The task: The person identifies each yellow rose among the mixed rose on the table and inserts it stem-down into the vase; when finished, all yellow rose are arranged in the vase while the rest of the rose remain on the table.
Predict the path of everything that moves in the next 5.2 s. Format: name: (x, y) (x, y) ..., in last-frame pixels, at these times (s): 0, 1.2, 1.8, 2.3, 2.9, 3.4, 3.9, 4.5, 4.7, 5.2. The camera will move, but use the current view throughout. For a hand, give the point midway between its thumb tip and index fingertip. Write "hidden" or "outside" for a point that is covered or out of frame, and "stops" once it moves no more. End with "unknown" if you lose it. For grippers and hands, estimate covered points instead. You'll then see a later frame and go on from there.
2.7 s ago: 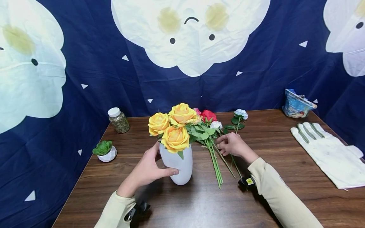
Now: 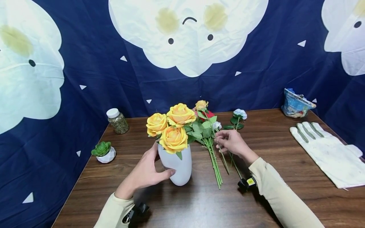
yellow rose with leafy stem: (213, 130) (211, 125) (211, 123) (211, 122) (213, 119) (214, 118) (217, 116) (225, 112) (228, 111) (233, 107)
right hand: (211, 139) (209, 134) (208, 135) (209, 132) (210, 130) (210, 128) (211, 125) (220, 117) (222, 114) (228, 109)

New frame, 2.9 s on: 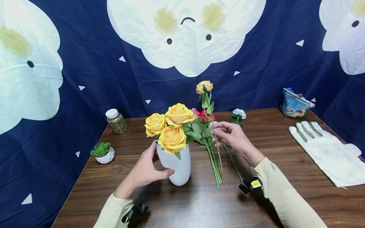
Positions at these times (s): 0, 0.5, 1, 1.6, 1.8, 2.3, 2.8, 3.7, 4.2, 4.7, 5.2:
yellow rose with leafy stem: (212, 119) (212, 118) (215, 116) (223, 111) (226, 110) (232, 107) (236, 106) (235, 77) (232, 80) (206, 98) (190, 112)
right hand: (209, 130) (209, 128) (210, 125) (218, 117) (220, 114) (227, 109) (231, 108) (223, 83) (217, 90) (194, 108) (182, 124)

